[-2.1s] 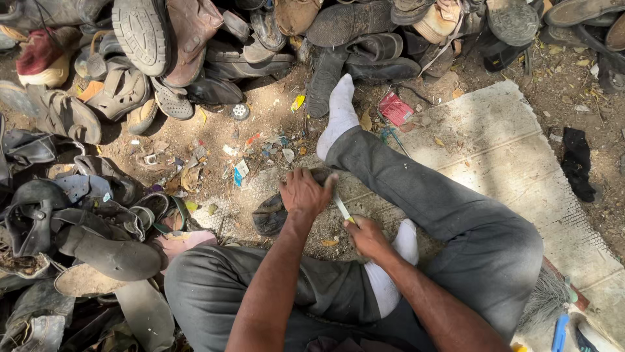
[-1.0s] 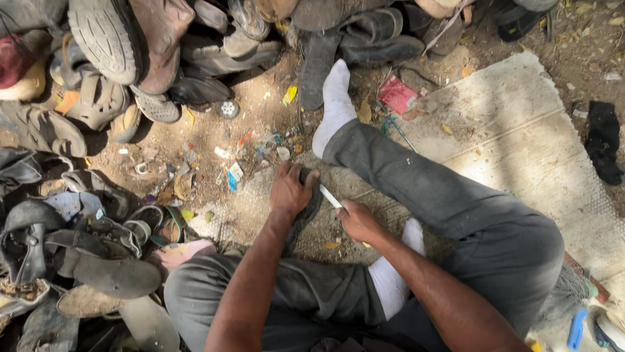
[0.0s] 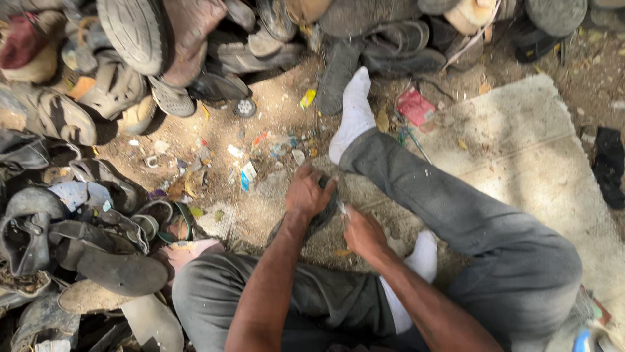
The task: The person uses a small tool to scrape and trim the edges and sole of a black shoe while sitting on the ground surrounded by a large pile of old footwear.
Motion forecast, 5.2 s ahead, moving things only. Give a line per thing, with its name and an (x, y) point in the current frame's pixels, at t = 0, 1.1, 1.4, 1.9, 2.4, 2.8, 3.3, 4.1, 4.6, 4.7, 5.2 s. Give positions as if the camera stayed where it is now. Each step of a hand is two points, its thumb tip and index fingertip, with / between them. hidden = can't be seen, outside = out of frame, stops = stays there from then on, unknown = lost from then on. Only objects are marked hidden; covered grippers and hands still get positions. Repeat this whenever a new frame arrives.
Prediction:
yellow-handled knife: (347, 216) (346, 220) (343, 213) (340, 219) (350, 229) (355, 227) (358, 225) (372, 254) (359, 246) (356, 239) (353, 233)
worn black shoe (upper): (314, 212) (313, 214) (314, 215) (310, 215) (313, 210) (296, 211) (299, 203) (295, 209) (302, 209) (301, 204) (307, 209)
left hand: (335, 180)/(324, 177) (331, 179)/(321, 179) (332, 180)/(321, 177) (328, 179)/(315, 179) (331, 177)/(317, 172) (331, 192)/(308, 167) (318, 174)/(294, 158) (325, 182)/(310, 170) (313, 172)/(299, 171) (311, 169)/(298, 167) (315, 168)/(301, 172)
right hand: (349, 222)/(347, 214) (343, 219)/(344, 217) (340, 213)/(341, 213) (337, 221)/(336, 221) (345, 226)/(346, 223) (345, 219)/(348, 215) (350, 225)/(350, 216) (368, 261)/(368, 236) (357, 256)/(349, 242) (353, 244)/(350, 229) (347, 239)/(346, 224)

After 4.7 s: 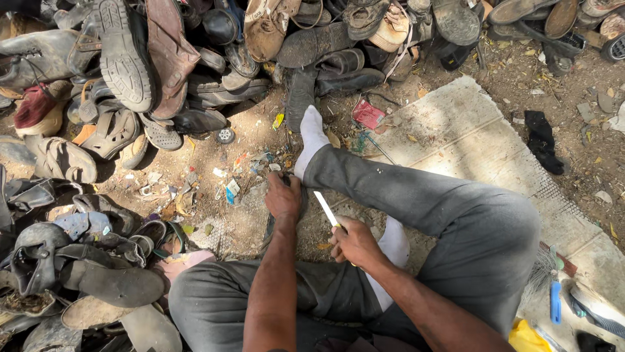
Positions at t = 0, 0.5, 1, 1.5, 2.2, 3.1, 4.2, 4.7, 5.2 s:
yellow-handled knife: (336, 226) (332, 220) (322, 220) (321, 218) (306, 190) (322, 238) (314, 250) (321, 238) (327, 237)
left hand: (292, 176)/(280, 175) (295, 174)/(283, 179) (274, 176)/(263, 179) (295, 174)/(283, 179) (288, 174)/(273, 179) (290, 178)/(274, 181) (305, 214)/(263, 193) (301, 200)/(265, 195) (296, 201)/(267, 193)
right hand: (334, 230)/(331, 220) (327, 225)/(325, 214) (322, 226)/(319, 207) (320, 224)/(317, 206) (314, 200)/(310, 187) (325, 243)/(319, 235) (324, 261)/(317, 245) (329, 246)/(323, 232) (336, 244)/(326, 229)

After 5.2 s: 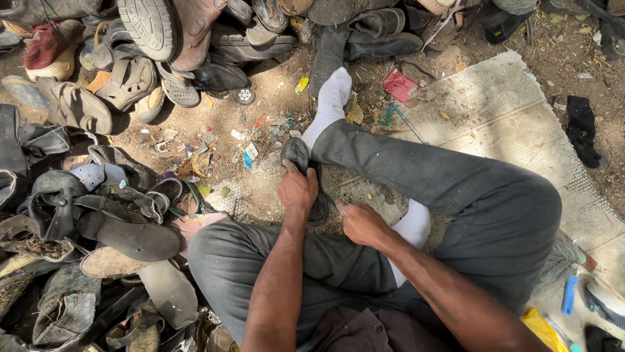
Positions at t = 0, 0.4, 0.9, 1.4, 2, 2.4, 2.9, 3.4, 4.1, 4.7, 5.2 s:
yellow-handled knife: (339, 209) (345, 228) (339, 222) (340, 222) (340, 219) (340, 229) (348, 230) (353, 203) (353, 191) (347, 196) (339, 195)
worn black shoe (upper): (305, 180) (303, 181) (303, 179) (304, 176) (306, 177) (307, 179) (316, 186) (304, 173) (293, 182) stops
left hand: (310, 171)/(280, 160) (303, 167)/(281, 158) (296, 162)/(280, 155) (295, 163)/(287, 160) (291, 166)/(285, 165) (290, 168)/(284, 167) (315, 168)/(319, 148) (344, 194)/(331, 171) (335, 167)/(325, 163) (326, 158)/(320, 166) (325, 159)/(320, 170)
right hand: (348, 217)/(339, 201) (350, 235)/(344, 218) (341, 230)/(339, 216) (342, 229)/(338, 215) (337, 231)/(338, 216) (338, 233)/(341, 213) (346, 237)/(345, 216) (351, 210)/(353, 195) (352, 202)/(353, 183) (346, 208)/(347, 186) (337, 197)/(342, 177)

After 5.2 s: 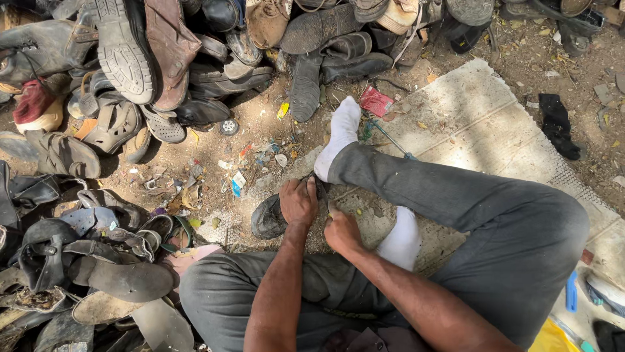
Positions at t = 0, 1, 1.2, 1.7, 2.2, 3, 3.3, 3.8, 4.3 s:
yellow-handled knife: (330, 212) (323, 186) (333, 207) (332, 206) (334, 201) (351, 200) (325, 189) (318, 188) (336, 219)
left hand: (312, 179)/(309, 190) (314, 180)/(302, 179) (313, 178)/(301, 175) (310, 183)/(302, 183) (316, 188)/(307, 181) (311, 185)/(303, 179) (322, 191)/(303, 183) (316, 183)/(304, 185) (311, 182)/(300, 178)
right hand: (328, 215)/(331, 195) (325, 193)/(328, 194) (334, 213)/(336, 206) (333, 212)/(334, 212) (337, 211)/(342, 210) (353, 206)/(356, 208) (332, 198)/(334, 195) (331, 203)/(328, 201) (334, 225)/(339, 221)

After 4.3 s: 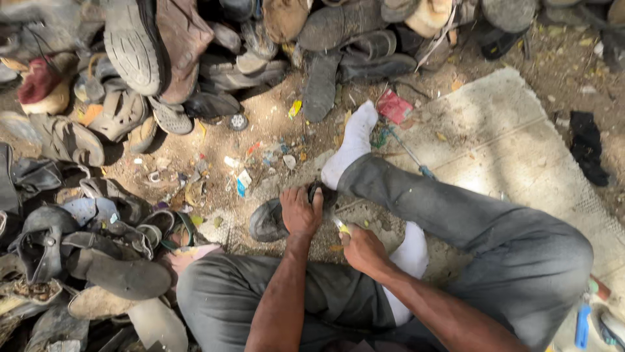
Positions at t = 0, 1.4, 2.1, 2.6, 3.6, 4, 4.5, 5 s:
yellow-handled knife: (343, 228) (341, 212) (337, 230) (339, 235) (338, 217) (339, 228) (340, 248) (344, 269)
worn black shoe (upper): (284, 213) (303, 210) (299, 213) (301, 214) (309, 205) (308, 205) stops
left hand: (319, 189)/(308, 184) (314, 181)/(307, 187) (301, 175)/(298, 189) (327, 202)/(293, 201) (309, 185)/(306, 201) (306, 183)/(304, 200) (300, 183)/(303, 205) (296, 185)/(301, 203)
right hand: (341, 234)/(346, 230) (340, 222)/(343, 227) (338, 240)/(341, 238) (341, 243)/(342, 240) (342, 232)/(340, 226) (341, 236)/(338, 233) (339, 258)/(339, 258) (340, 274)/(343, 274)

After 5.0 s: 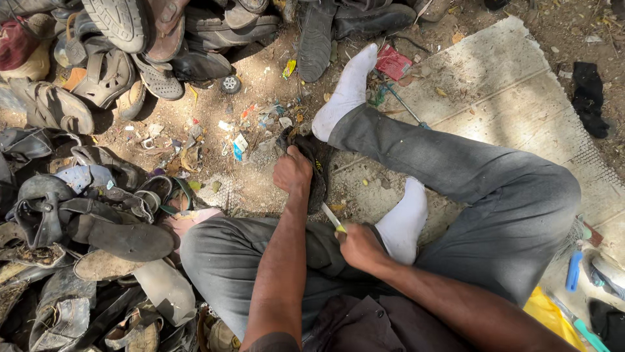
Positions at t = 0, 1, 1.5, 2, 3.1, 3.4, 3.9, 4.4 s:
yellow-handled knife: (339, 227) (345, 239) (324, 148) (325, 157) (359, 187) (355, 183) (341, 176) (346, 179)
worn black shoe (upper): (300, 172) (297, 180) (284, 168) (286, 162) (280, 160) (291, 170) (284, 178) (19, 163)
left hand: (290, 147)/(295, 166) (281, 148)/(290, 154) (274, 148)/(279, 165) (274, 137)/(275, 151) (288, 142)/(284, 145) (321, 158)/(300, 154) (314, 180)/(292, 154) (19, 186)/(6, 174)
right hand: (335, 231)/(339, 232) (342, 246)/(345, 251) (331, 155)/(325, 138) (335, 169)/(328, 153) (363, 192)/(359, 177) (361, 191)/(354, 177) (346, 182)/(335, 172) (350, 186)/(340, 170)

